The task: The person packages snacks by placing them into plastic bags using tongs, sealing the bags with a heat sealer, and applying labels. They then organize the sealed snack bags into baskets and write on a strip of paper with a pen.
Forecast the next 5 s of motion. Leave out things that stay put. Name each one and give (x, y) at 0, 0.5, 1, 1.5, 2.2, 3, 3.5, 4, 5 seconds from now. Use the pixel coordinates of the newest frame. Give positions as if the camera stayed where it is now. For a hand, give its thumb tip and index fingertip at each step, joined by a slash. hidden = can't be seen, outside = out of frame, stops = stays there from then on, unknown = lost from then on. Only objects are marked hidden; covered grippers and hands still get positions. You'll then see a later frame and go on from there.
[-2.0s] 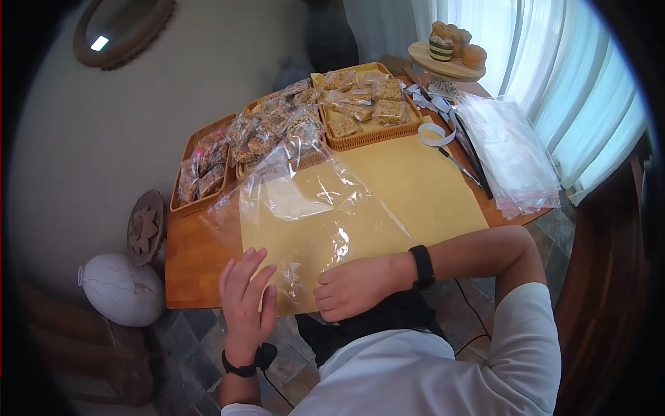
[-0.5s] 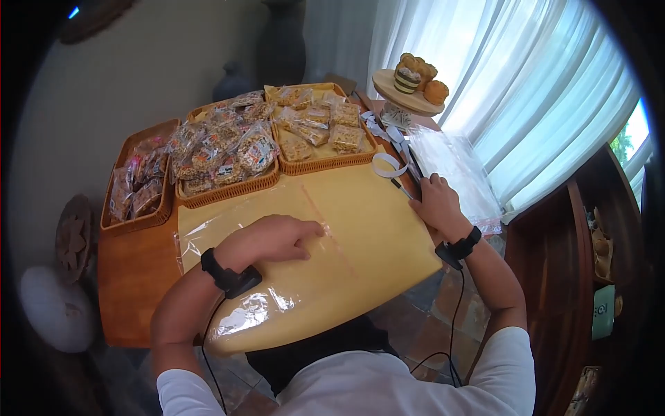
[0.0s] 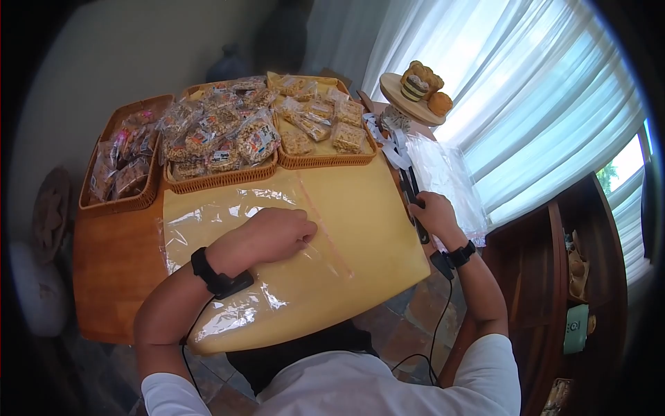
clear plastic bag: (255, 255) (253, 264) (241, 262) (246, 261) (247, 262) (239, 266) (235, 268) (255, 251) (257, 252)
black tongs: (412, 203) (433, 233) (366, 167) (355, 161) (393, 236) (342, 248) (336, 226) (342, 196) (290, 251)
wrapped square yellow snack: (310, 127) (310, 127) hidden hidden (323, 193) (272, 269) (264, 281) (286, 253) (236, 301)
left hand: (301, 244)/(299, 240) (307, 246)/(314, 236) (297, 242)/(304, 237) (302, 241)/(308, 236) (297, 233)/(296, 233) (302, 242)/(297, 242) (243, 237)/(260, 224) (255, 234)/(258, 205) (285, 235)/(285, 216)
right hand: (411, 207)/(419, 205) (446, 256)/(445, 254) (379, 176)/(360, 182) (359, 168)/(349, 176) (409, 255)/(401, 260) (375, 261)/(367, 258) (374, 225)/(365, 217) (384, 191)/(375, 180) (337, 233)/(320, 222)

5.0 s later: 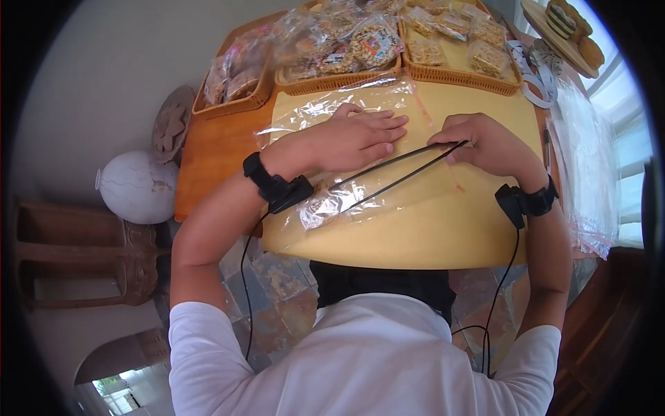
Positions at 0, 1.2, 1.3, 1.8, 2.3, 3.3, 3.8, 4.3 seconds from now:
clear plastic bag: (359, 161) (339, 163) (342, 161) (343, 163) (382, 151) (383, 149) (382, 145) (392, 143)
black tongs: (400, 170) (377, 148) (367, 148) (337, 173) (396, 142) (388, 144) (377, 107) (421, 144)
wrapped square yellow snack: (324, 208) (318, 193) stops
left hand: (391, 148)/(401, 130) (318, 130)/(340, 102) (286, 145)/(303, 126) (290, 165)/(304, 146) (324, 118)/(332, 96) (301, 100)/(300, 111) (306, 108)/(304, 106) (311, 108)/(305, 101)
right hand: (454, 162)/(437, 144) (436, 152)/(429, 132) (427, 152)/(422, 133) (395, 162)/(381, 147) (459, 149)/(444, 131) (444, 150)/(434, 132) (429, 125)/(430, 109) (478, 156)/(470, 136)

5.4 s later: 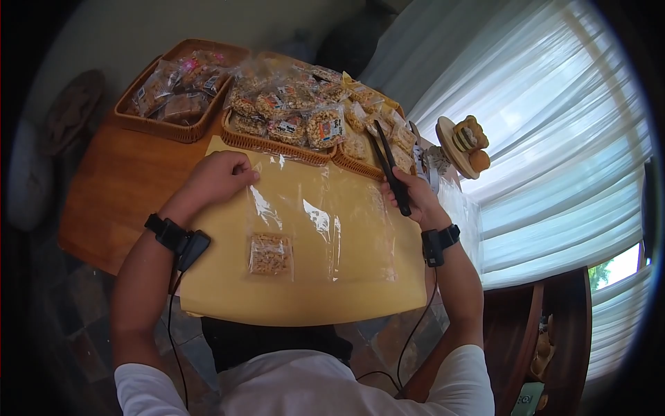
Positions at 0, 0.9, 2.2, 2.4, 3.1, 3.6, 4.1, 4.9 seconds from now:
clear plastic bag: (320, 220) (309, 219) (311, 232) (307, 235) (300, 233) (294, 236) (300, 232) (303, 233)
black tongs: (389, 166) (419, 232) (356, 225) (339, 215) (332, 202) (326, 214) (338, 212) (411, 182)
wrapped yellow snack with white label: (378, 128) (406, 185) (279, 212) (277, 215) (258, 229) (247, 222) (251, 227) (255, 225)
left hand: (254, 177)/(240, 180) (243, 164)/(232, 173) (257, 160)/(259, 155) (263, 185)/(275, 183) (266, 180)/(269, 181) (269, 182)/(269, 181) (271, 201)/(283, 180) (272, 191)/(278, 168)
right hand: (396, 166)/(388, 179) (427, 255)/(422, 259) (387, 246)/(386, 248) (371, 236)/(370, 231) (371, 224)/(373, 210) (367, 232)/(367, 217) (377, 233)/(380, 219) (430, 193)/(430, 206)

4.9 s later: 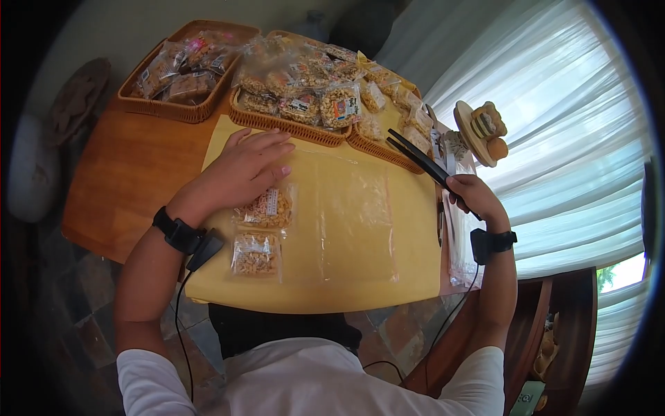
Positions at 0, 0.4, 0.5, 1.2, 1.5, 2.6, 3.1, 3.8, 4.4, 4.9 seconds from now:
black tongs: (428, 166) (418, 154) (417, 150) (408, 157) (402, 155) (436, 217) (436, 276) (393, 224) (380, 205) (384, 190)
wrapped square yellow snack: (369, 127) (369, 127) (369, 127) (367, 129) (363, 118) (405, 162) (398, 234) (336, 190) (312, 184) (317, 174)
right hand: (448, 178)/(447, 192) (440, 157)/(439, 176) (438, 158)/(434, 174) (420, 167)/(427, 181) (409, 166)/(415, 178) (448, 233)/(442, 242) (448, 296)/(445, 303) (413, 241)/(410, 250) (405, 219)/(409, 228) (410, 204)/(412, 210)

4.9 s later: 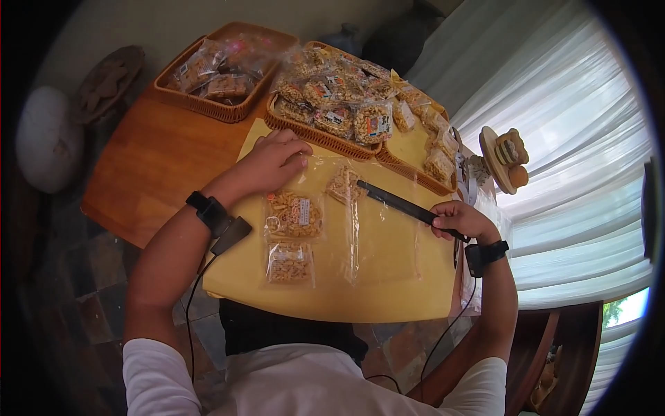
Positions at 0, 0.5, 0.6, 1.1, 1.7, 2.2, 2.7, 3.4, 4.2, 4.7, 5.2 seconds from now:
clear plastic bag: (343, 220) (344, 239) (345, 238) (349, 236) (351, 232) (336, 232) (341, 240) (352, 236) (344, 236) stops
black tongs: (407, 208) (415, 240) (419, 234) (410, 223) (409, 224) (404, 219) (395, 217) (383, 209) (376, 207) (366, 203) (375, 205)
wrapped square yellow snack: (346, 186) (357, 215) (363, 207) (351, 204) (345, 199) (341, 198) (326, 189) (303, 175) stops
left hand: (302, 162)/(305, 154) (322, 196)/(335, 183) (323, 197)/(334, 177) (326, 286)/(333, 230) (329, 285)/(337, 232) (392, 186)/(391, 177) (407, 196)/(402, 192) (318, 269)/(323, 218) (381, 311)/(412, 251) (394, 386)/(445, 387) (350, 229)/(390, 230)
right hand: (431, 224)/(432, 230) (441, 252)/(438, 256) (444, 251)/(442, 255) (438, 238)/(436, 242) (432, 237)/(431, 241) (430, 234)/(428, 239) (417, 234)/(418, 239) (416, 235)/(414, 218) (405, 235)/(405, 215) stops

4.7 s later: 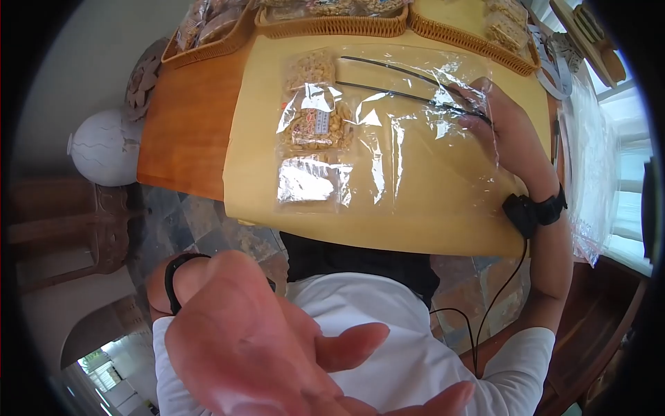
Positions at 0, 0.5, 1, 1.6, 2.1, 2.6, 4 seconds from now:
clear plastic bag: (384, 133) (384, 133) (384, 133) (373, 107) (369, 110) stops
black tongs: (400, 83) (415, 84) (523, 146) (480, 2) outside outside (525, 135)
wrapped round snack with colorful label: outside outside outside outside outside outside (486, 93)
left hand: (367, 376)/outside (346, 114)/(398, 102) (319, 99)/(328, 38) (314, 129)/(329, 62) (307, 91)/(311, 40) (307, 85)/(309, 39) (311, 92)/(314, 38)
right hand: (465, 119)/(462, 92) (467, 121)/(461, 89) (558, 194)/(559, 164) (535, 45)/(535, 32) outside outside (537, 172)/(533, 185)

